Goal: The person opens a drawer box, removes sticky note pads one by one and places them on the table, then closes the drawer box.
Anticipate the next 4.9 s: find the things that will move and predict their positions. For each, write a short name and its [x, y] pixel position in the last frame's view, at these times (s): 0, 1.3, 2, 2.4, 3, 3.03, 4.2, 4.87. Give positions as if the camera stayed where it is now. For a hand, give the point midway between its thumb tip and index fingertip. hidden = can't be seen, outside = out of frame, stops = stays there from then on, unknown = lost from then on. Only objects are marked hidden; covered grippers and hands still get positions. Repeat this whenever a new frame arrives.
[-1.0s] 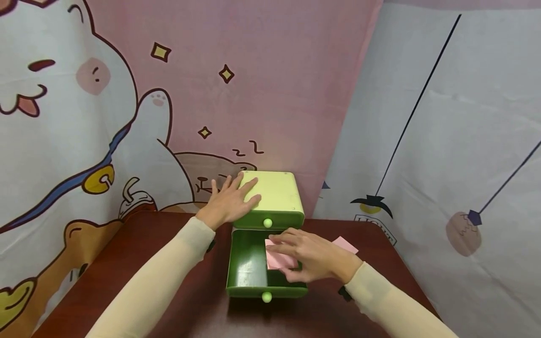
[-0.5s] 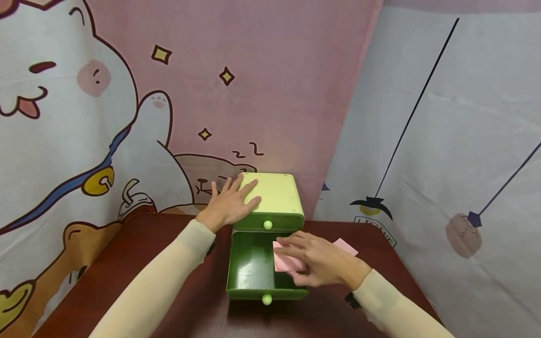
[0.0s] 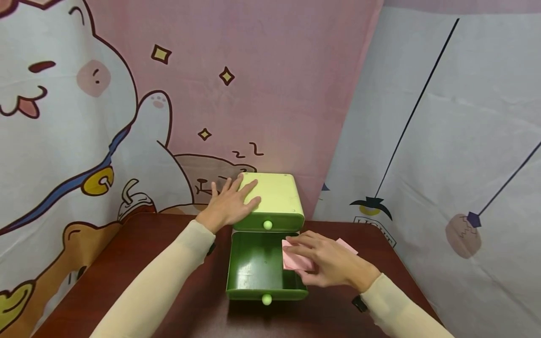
pink sticky note pad: [296, 257] [322, 253] [338, 244] [346, 244] [353, 253] [353, 252] [360, 262] [359, 263]
right hand: [297, 262] [323, 257] [342, 244] [349, 245] [355, 254] [355, 254] [364, 267] [364, 267]

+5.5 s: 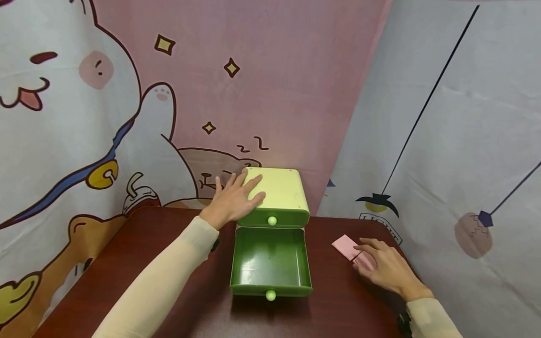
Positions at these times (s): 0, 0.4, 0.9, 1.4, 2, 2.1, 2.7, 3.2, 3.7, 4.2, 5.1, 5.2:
right hand: [361, 258] [359, 256] [350, 256] [343, 256] [338, 257] [336, 256] [330, 257] [324, 263] [306, 274] [289, 289] [272, 301] [271, 301]

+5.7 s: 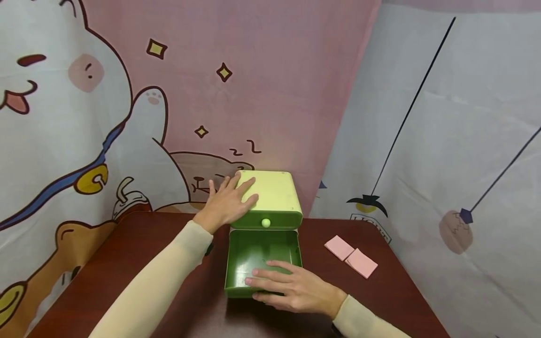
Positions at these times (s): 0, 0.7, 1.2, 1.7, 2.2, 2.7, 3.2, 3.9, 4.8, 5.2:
green drawer with round knob: [264, 266] [264, 263] [264, 259] [265, 252] [265, 247] [264, 244] [265, 242] stops
right hand: [265, 301] [267, 289] [269, 283] [271, 270] [270, 260] [269, 254] [268, 251] [267, 248] [267, 252] [266, 260]

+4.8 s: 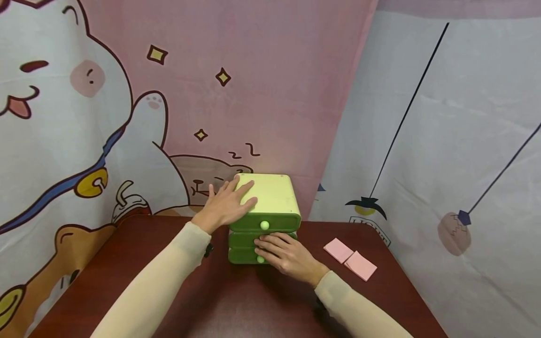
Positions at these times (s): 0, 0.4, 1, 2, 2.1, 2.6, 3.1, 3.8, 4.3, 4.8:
green drawer with round knob: [260, 257] [260, 257] [260, 257] [260, 259] [260, 259] [261, 261] [260, 264] [261, 269] [262, 274] [262, 277]
right hand: [266, 254] [265, 263] [265, 267] [264, 269] [263, 270] [264, 276] [264, 282] [264, 294] [265, 304] [266, 310]

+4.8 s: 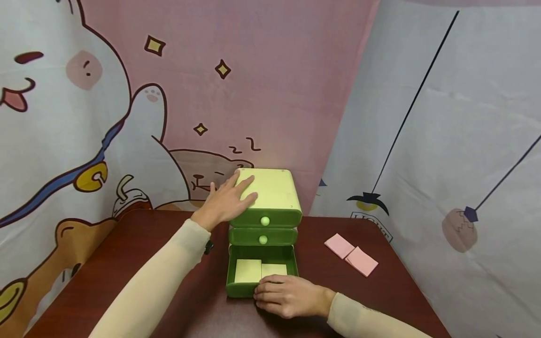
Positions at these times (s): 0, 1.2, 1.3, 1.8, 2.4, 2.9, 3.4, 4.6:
right hand: [266, 306] [267, 317] [267, 318] [268, 321] [266, 329] [262, 321] [259, 303] [254, 285]

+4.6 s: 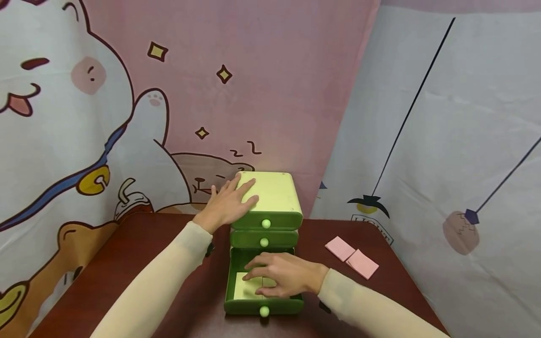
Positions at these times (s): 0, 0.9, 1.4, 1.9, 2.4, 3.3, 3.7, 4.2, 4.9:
yellow sticky note pad: [248, 286] [248, 286] [248, 286] [248, 286] [247, 286] [249, 284] [250, 282] [251, 278] [256, 272]
right hand: [255, 288] [249, 294] [248, 296] [248, 296] [248, 294] [249, 293] [249, 291] [249, 286] [256, 276]

